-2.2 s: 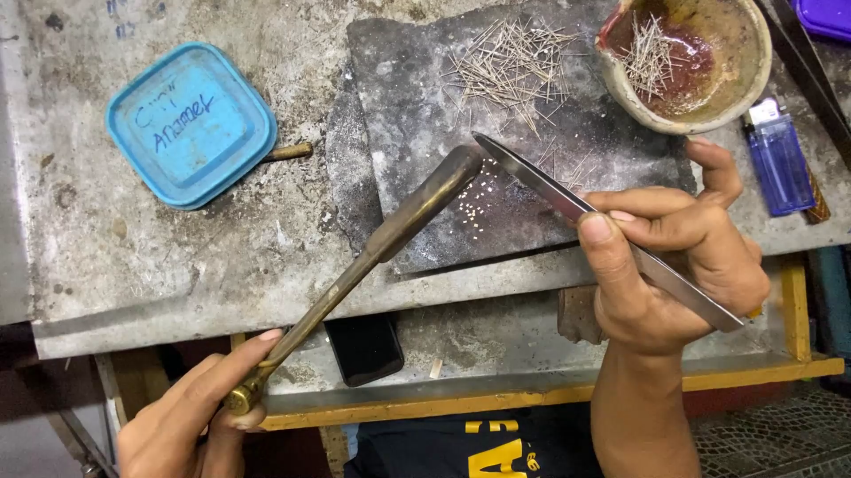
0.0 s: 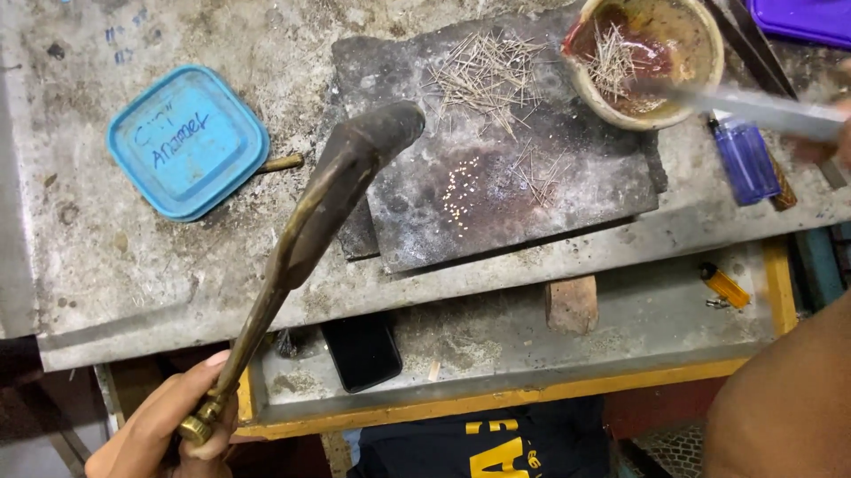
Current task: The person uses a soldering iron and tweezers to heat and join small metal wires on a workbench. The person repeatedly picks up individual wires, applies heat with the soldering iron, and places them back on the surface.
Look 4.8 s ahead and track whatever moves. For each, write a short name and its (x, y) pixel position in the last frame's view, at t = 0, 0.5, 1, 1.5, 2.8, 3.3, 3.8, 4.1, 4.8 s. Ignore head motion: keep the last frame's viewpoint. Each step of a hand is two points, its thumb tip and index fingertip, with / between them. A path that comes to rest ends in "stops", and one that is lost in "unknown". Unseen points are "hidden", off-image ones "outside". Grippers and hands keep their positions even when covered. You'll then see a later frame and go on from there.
brass soldering torch: (287, 266) (288, 271) (315, 271) (377, 274) (375, 263) stops
silver steel tweezers: hidden (712, 155) (707, 207) (678, 264) (636, 216) stops
left hand: (198, 405)/(222, 359) (202, 412)/(223, 365) (207, 405)/(246, 356) (270, 393)/(290, 333) (278, 375)/(291, 323) (277, 373)/(292, 325) (275, 375)/(292, 326) (273, 375)/(291, 326) (276, 384)/(290, 328)

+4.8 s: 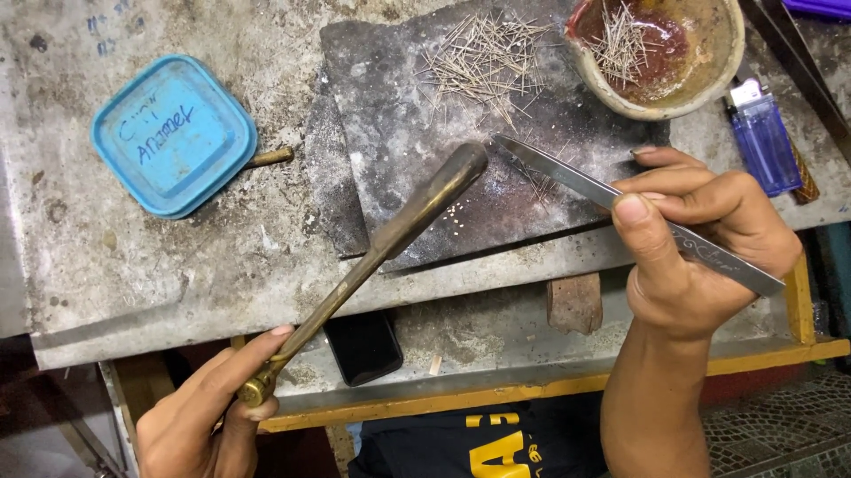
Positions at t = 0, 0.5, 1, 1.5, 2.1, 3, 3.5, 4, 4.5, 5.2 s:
brass soldering torch: (366, 264) (321, 263) (296, 261) (321, 270) (379, 280) (369, 269) (367, 266) (367, 268) (368, 266) (318, 259)
silver steel tweezers: (638, 212) (727, 187) (713, 250) (652, 302) (682, 292) (640, 216) (633, 217) (631, 218) (632, 218) (769, 173)
left hand: (261, 390)/(278, 331) (227, 385)/(249, 343) (210, 397)/(227, 347) (224, 402)/(250, 347) (275, 397)/(289, 334) (258, 385)/(275, 330) (259, 383)/(277, 325) (260, 384)/(279, 330) (263, 388)/(278, 328) (218, 385)/(247, 338)
right hand: (629, 190)/(658, 214) (735, 182)/(748, 201) (659, 224)/(734, 237) (592, 247)/(646, 298) (679, 284)/(717, 302) (639, 199)/(669, 225) (629, 199)/(656, 224) (627, 200)/(655, 225) (624, 200)/(656, 226) (744, 176)/(792, 188)

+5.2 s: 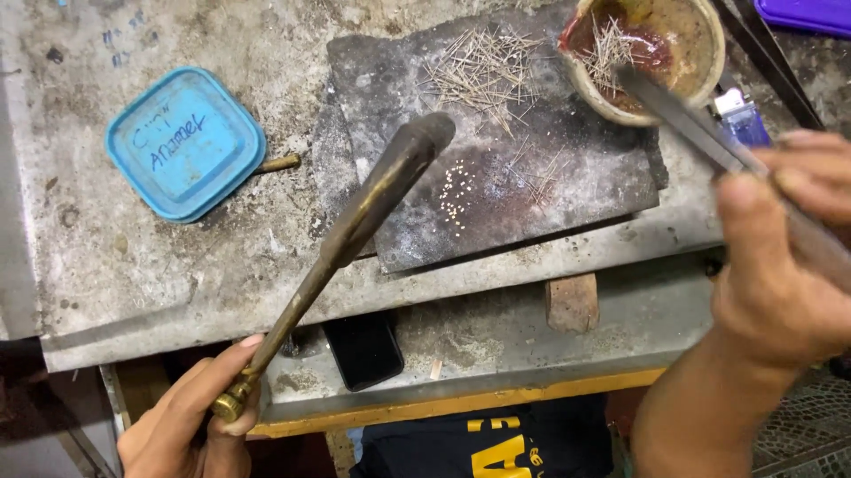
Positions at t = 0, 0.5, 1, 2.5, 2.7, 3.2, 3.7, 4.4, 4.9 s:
brass soldering torch: (326, 260) (332, 266) (377, 272) (375, 269) (374, 269) (375, 268) (331, 276) stops
silver steel tweezers: (751, 173) (675, 267) (660, 265) (639, 218) (637, 219) (643, 217) (765, 181) (703, 268) (690, 302)
left hand: (231, 381)/(257, 336) (235, 400)/(262, 343) (278, 402)/(287, 334) (276, 386)/(287, 328) (274, 383)/(286, 329) (270, 395)/(285, 330) (233, 396)/(257, 348) stops
right hand: (729, 175)/(773, 186) (615, 236)/(668, 257) (655, 251)/(692, 270) (632, 199)/(661, 223) (630, 200)/(660, 224) (640, 198)/(669, 222) (746, 179)/(793, 191) (654, 251)/(716, 265) (625, 261)/(687, 290)

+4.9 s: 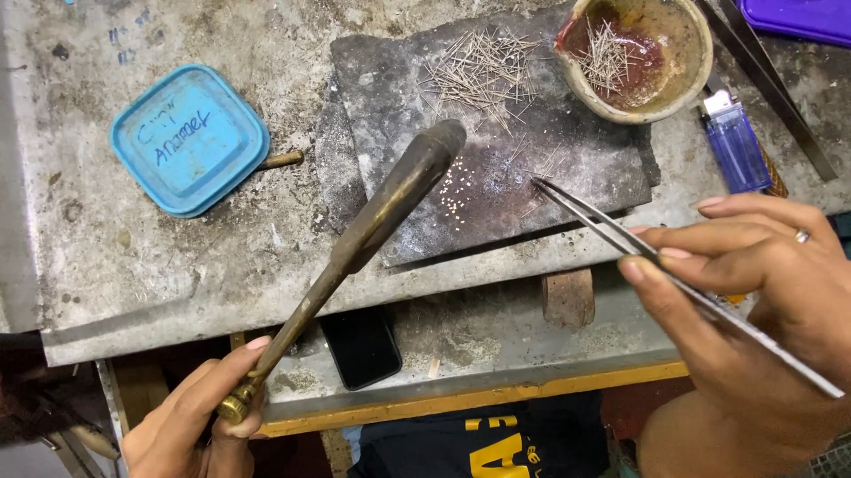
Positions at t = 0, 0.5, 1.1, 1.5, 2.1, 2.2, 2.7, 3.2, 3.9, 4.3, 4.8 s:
brass soldering torch: (335, 266) (386, 274) (371, 270) (367, 263) (372, 260) (374, 257) (372, 259) (345, 257) (314, 254) (320, 258) (354, 278)
silver steel tweezers: (686, 287) (710, 249) (666, 226) (639, 206) (635, 206) (636, 204) (633, 205) (702, 189) (692, 182) (698, 85) (694, 154)
left hand: (236, 383)/(263, 337) (279, 383)/(296, 331) (266, 396)/(282, 334) (265, 382)/(281, 325) (270, 375)/(283, 321) (269, 378)/(283, 321) (271, 375)/(284, 320) (244, 372)/(268, 328) (229, 372)/(247, 333) (224, 386)/(252, 336) (249, 405)/(265, 338)
right hand: (624, 249)/(683, 276) (701, 230)/(740, 252) (660, 212)/(696, 231) (632, 188)/(662, 211) (626, 188)/(661, 209) (627, 188)/(660, 208) (626, 187)/(659, 207) (716, 187)/(737, 196) (675, 154)/(714, 191) (662, 64)/(690, 80) (689, 133)/(704, 165)

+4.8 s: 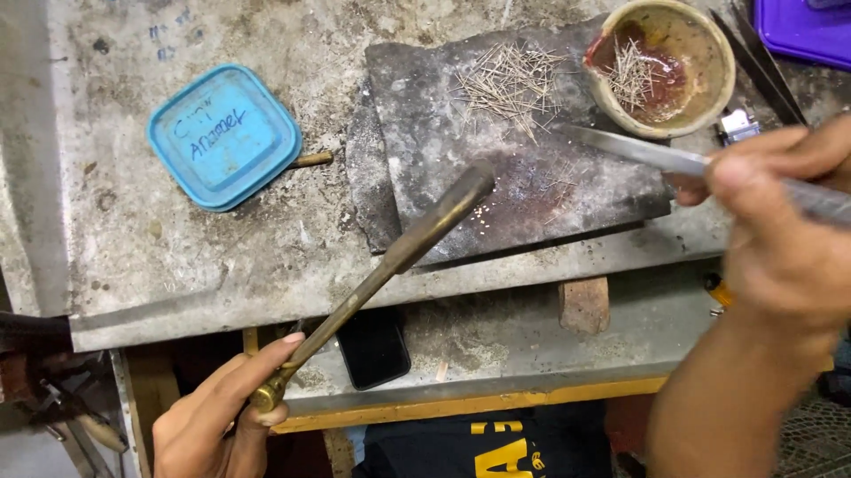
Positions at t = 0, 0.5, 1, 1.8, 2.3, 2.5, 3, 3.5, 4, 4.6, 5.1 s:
brass soldering torch: (380, 276) (390, 269) (386, 266) (389, 266) (384, 266) (357, 262) (337, 259) (340, 257) (348, 265) (387, 265) (385, 267)
silver steel tweezers: (718, 170) (651, 212) (654, 214) (650, 213) (651, 212) (752, 187) (732, 217) (716, 179) (718, 86) (654, 211) (649, 210)
left hand: (278, 396)/(292, 332) (292, 386)/(304, 326) (291, 383)/(302, 325) (291, 384)/(305, 323) (287, 379)/(301, 326) (262, 367)/(289, 327) (246, 366)/(274, 333) (251, 366)/(276, 328) (257, 380)/(279, 332) (291, 390)/(301, 326) (292, 388)/(302, 327)
right hand: (714, 150)/(727, 182) (645, 195)/(668, 211) (651, 199)/(680, 214) (642, 197)/(669, 212) (654, 195)/(679, 215) (759, 183)/(766, 201) (749, 207)/(773, 212) (716, 157)/(751, 176) (673, 82)/(666, 111) (648, 197)/(675, 215) (643, 193)/(667, 212)

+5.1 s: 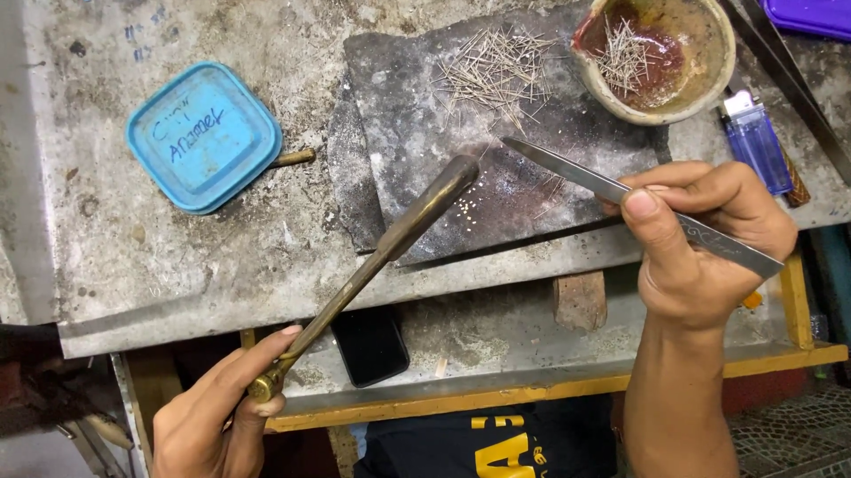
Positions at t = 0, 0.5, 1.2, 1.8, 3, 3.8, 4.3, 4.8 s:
brass soldering torch: (370, 268) (371, 266) (374, 267) (303, 261) (304, 262) (368, 268) (371, 264) (374, 262)
silver steel tweezers: (642, 203) (639, 202) (636, 206) (737, 185) (742, 121) (633, 204) (626, 205) (626, 206)
thin metal wire: (488, 147) (486, 147) (485, 153) (565, 100) hidden hidden hidden hidden
left hand: (275, 394)/(287, 331) (274, 388)/(289, 331) (272, 384)/(289, 325) (212, 388)/(242, 343) (216, 389)/(243, 345) (269, 376)/(289, 323) (273, 374)/(290, 320) (276, 370)/(292, 317)
right hand: (635, 186)/(661, 205) (631, 189)/(660, 208) (626, 191)/(659, 211) (751, 175)/(770, 194) (695, 102)/(760, 127) (624, 184)/(656, 209) (614, 189)/(647, 210) (616, 190)/(647, 209)

